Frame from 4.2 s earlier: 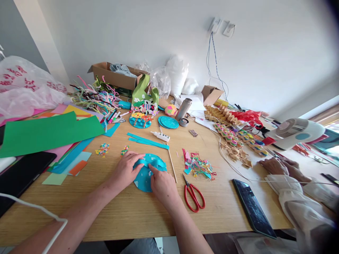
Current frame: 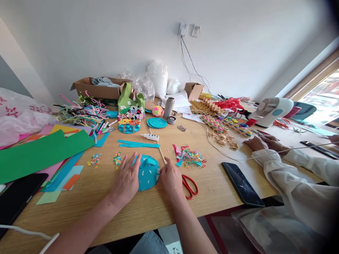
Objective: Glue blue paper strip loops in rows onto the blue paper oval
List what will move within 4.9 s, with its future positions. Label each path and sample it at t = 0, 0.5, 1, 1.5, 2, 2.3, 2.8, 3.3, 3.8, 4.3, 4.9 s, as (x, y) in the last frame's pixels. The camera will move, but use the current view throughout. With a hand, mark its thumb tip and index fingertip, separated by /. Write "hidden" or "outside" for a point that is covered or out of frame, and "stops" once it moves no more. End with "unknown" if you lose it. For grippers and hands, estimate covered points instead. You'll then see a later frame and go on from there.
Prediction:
left hand: (132, 170)/(142, 154) (136, 169)/(144, 155) (138, 170)/(146, 157) (137, 171)/(146, 159) (138, 171)/(143, 170) (137, 172)/(144, 170) (137, 173)/(144, 170) (138, 173)/(146, 168) (139, 173)/(146, 169) (139, 173)/(146, 164) (142, 174)/(148, 164)
right hand: (166, 167)/(164, 158) (165, 167)/(163, 160) (165, 167)/(163, 160) (154, 174)/(149, 161) (154, 174)/(149, 162) (154, 174)/(149, 161) (154, 175)/(148, 162) (154, 175)/(148, 163) (153, 168)/(153, 167) (150, 165)/(155, 167) (154, 164)/(150, 164)

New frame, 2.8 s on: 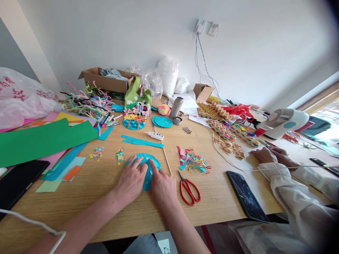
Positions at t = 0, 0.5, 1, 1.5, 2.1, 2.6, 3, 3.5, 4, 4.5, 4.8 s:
left hand: (139, 171)/(147, 170) (140, 172)/(148, 168) (141, 172)/(148, 168) (141, 172)/(149, 164) (144, 173)/(151, 163) (144, 173)/(151, 164) stops
right hand: (156, 175)/(151, 161) (156, 175)/(151, 162) (156, 168)/(156, 167) (153, 165)/(158, 167) (157, 164)/(153, 164) (158, 169)/(152, 164) (159, 170)/(151, 165) (156, 172)/(151, 169) (154, 172)/(151, 169) stops

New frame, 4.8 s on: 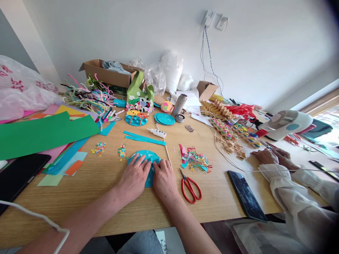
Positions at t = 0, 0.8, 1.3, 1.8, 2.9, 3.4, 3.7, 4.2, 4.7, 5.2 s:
left hand: (144, 172)/(151, 163) (145, 173)/(150, 166) (147, 173)/(151, 167) (147, 170)/(150, 168) (126, 168)/(136, 154) (131, 172)/(136, 156) (136, 170)/(139, 156) (138, 170)/(139, 158) (142, 171)/(140, 159) (143, 172)/(139, 160)
right hand: (155, 169)/(152, 167) (154, 167)/(152, 169) (154, 166)/(152, 170) (156, 165)/(152, 168) (152, 168)/(145, 160) (149, 170)/(144, 164) stops

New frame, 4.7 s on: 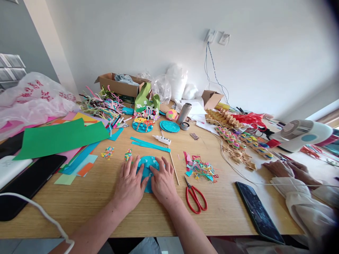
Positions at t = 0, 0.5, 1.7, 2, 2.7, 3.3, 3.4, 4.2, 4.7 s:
left hand: (147, 176)/(145, 165) (147, 177)/(145, 165) (148, 172)/(145, 167) (148, 170)/(145, 168) (146, 167)/(144, 167) (129, 167)/(134, 159) (129, 168)/(134, 160) (140, 173)/(144, 166) (141, 173)/(144, 168)

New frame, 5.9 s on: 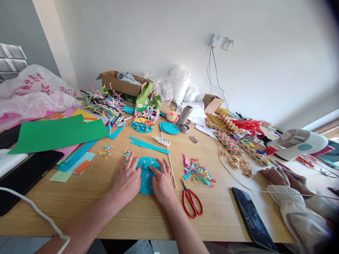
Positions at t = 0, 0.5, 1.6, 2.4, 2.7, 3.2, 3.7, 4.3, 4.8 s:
left hand: (139, 172)/(142, 169) (138, 172)/(141, 170) (137, 173)/(141, 170) (137, 173)/(141, 170) (137, 173)/(141, 170) (136, 172)/(140, 169) (132, 168)/(139, 162) (126, 169)/(130, 161) (132, 170)/(132, 161)
right hand: (157, 178)/(148, 167) (154, 177)/(145, 169) (163, 176)/(155, 169) (164, 175)/(155, 168) (164, 176)/(155, 169) (167, 174)/(159, 165) (174, 168)/(169, 161) (173, 171)/(169, 165) (174, 169)/(170, 164)

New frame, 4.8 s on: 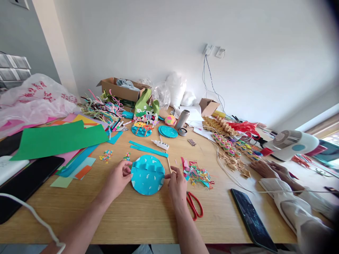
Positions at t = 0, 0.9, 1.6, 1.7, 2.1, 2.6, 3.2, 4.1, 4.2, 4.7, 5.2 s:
left hand: (132, 174)/(132, 165) (134, 166)/(130, 157) (135, 163)/(134, 163) (135, 163)/(134, 165) (137, 165)/(135, 166) (136, 165)/(135, 165) (136, 164)/(133, 165) (135, 163)/(134, 168) (135, 163)/(133, 168) (133, 161)/(132, 167) (136, 164)/(134, 169)
right hand: (173, 172)/(169, 167) (168, 168)/(165, 173) (166, 169)/(163, 173) (166, 169)/(163, 173) (167, 168)/(164, 174) (168, 169)/(167, 176) stops

